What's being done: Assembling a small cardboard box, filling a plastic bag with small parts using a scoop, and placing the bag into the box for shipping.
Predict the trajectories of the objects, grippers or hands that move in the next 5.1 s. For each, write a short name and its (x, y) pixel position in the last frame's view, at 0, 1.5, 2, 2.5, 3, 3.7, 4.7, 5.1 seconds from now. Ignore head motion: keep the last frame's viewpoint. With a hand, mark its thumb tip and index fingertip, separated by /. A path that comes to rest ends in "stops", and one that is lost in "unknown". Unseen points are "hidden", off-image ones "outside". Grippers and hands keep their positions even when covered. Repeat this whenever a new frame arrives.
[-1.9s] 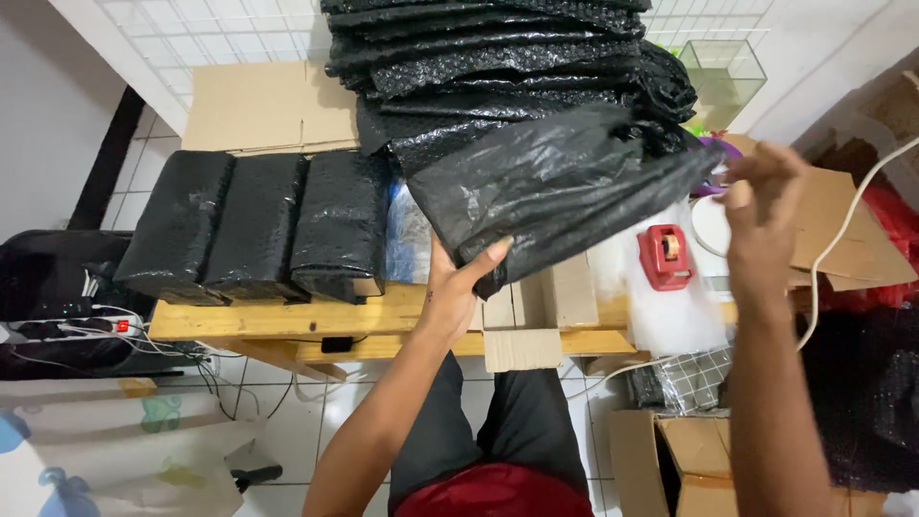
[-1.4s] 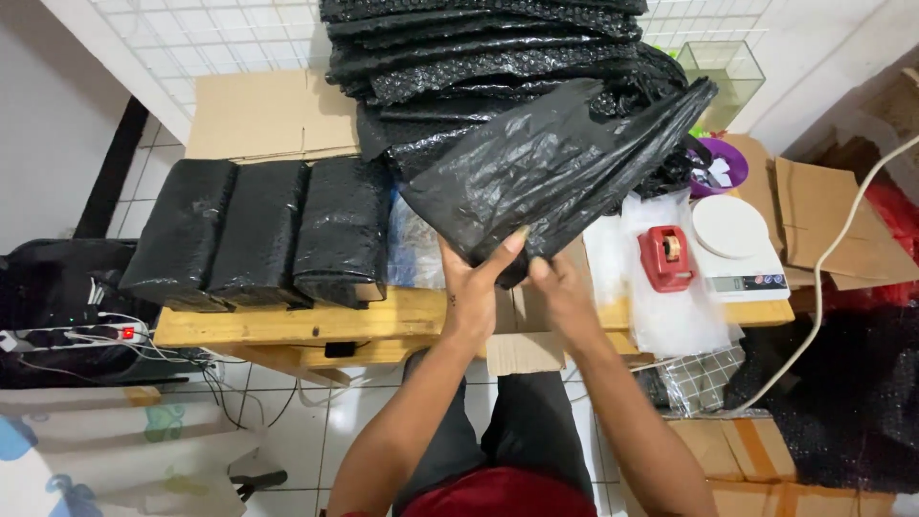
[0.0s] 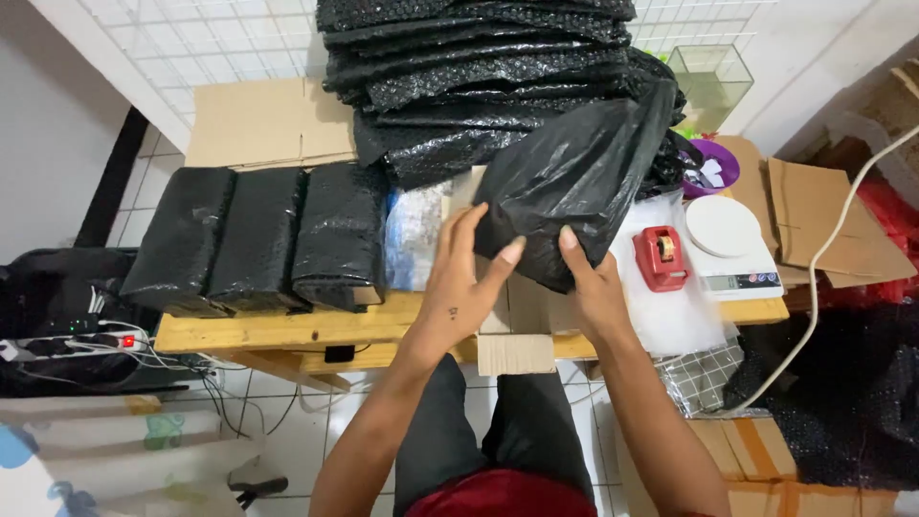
black plastic bag: (563, 194) (525, 210) (504, 213) (504, 222) (512, 244) (509, 300) (520, 246) (519, 241)
left hand: (520, 246)/(488, 202) (491, 274)/(499, 241) (483, 241)/(499, 228) (434, 235)/(449, 216) (468, 246)/(507, 204) (507, 254)/(521, 242) (507, 278)/(494, 283) (516, 285)/(508, 273)
right hand: (567, 233)/(559, 214) (541, 239)/(536, 213) (505, 258)/(509, 227) (507, 291)/(502, 250) (513, 290)/(503, 249) (521, 369)/(489, 315) (516, 250)/(508, 231) (508, 239)/(503, 232)

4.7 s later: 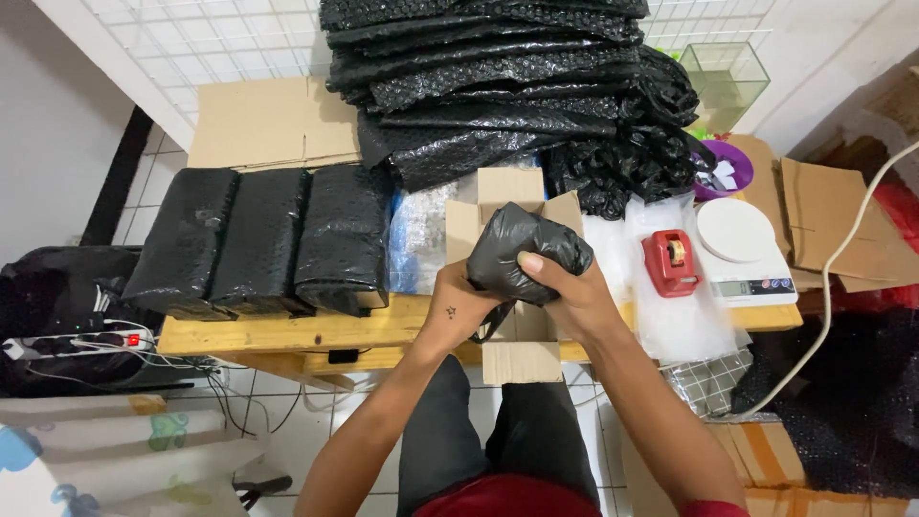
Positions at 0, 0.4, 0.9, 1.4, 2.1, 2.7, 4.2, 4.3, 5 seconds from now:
black plastic bag: (527, 251) (522, 248) (502, 263) (495, 266) (487, 256) (496, 273) (494, 263) (494, 261) (520, 271)
small cardboard box: (521, 313) (521, 313) (521, 313) (521, 313) (521, 313) (521, 313) (520, 273) stops
left hand: (514, 283)/(499, 288) (523, 293)/(514, 279) (458, 270)/(489, 264) (468, 250)/(492, 253) (461, 240)/(479, 237) (494, 248)/(487, 248) (497, 301)/(472, 264) (496, 300)/(475, 266) (501, 308)/(477, 267)
right hand: (523, 257)/(515, 238) (515, 246)/(509, 238) (487, 284)/(493, 280) (469, 316)/(504, 310) (551, 244)/(551, 225) (498, 248)/(497, 238) (507, 265)/(514, 260) (507, 265)/(515, 263) (537, 212)/(534, 184)

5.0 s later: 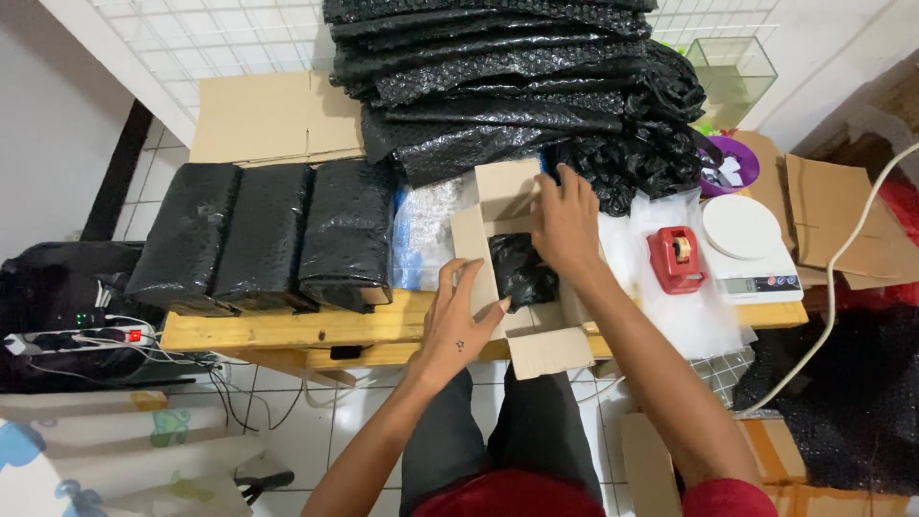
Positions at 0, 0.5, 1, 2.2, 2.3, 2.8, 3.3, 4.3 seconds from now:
left hand: (507, 304)/(483, 263) (483, 285)/(467, 247) (529, 265)/(518, 244) (519, 186)/(521, 192) (518, 186)/(520, 193) (525, 196)/(526, 193) (518, 216)/(528, 208) (504, 222)/(523, 189)
right hand: (542, 208)/(540, 179) (554, 207)/(538, 192) (558, 221)/(538, 207) (550, 267)/(538, 216) (542, 275)/(530, 227) (523, 266)/(535, 235) (519, 306)/(542, 252) (530, 292)/(544, 261)

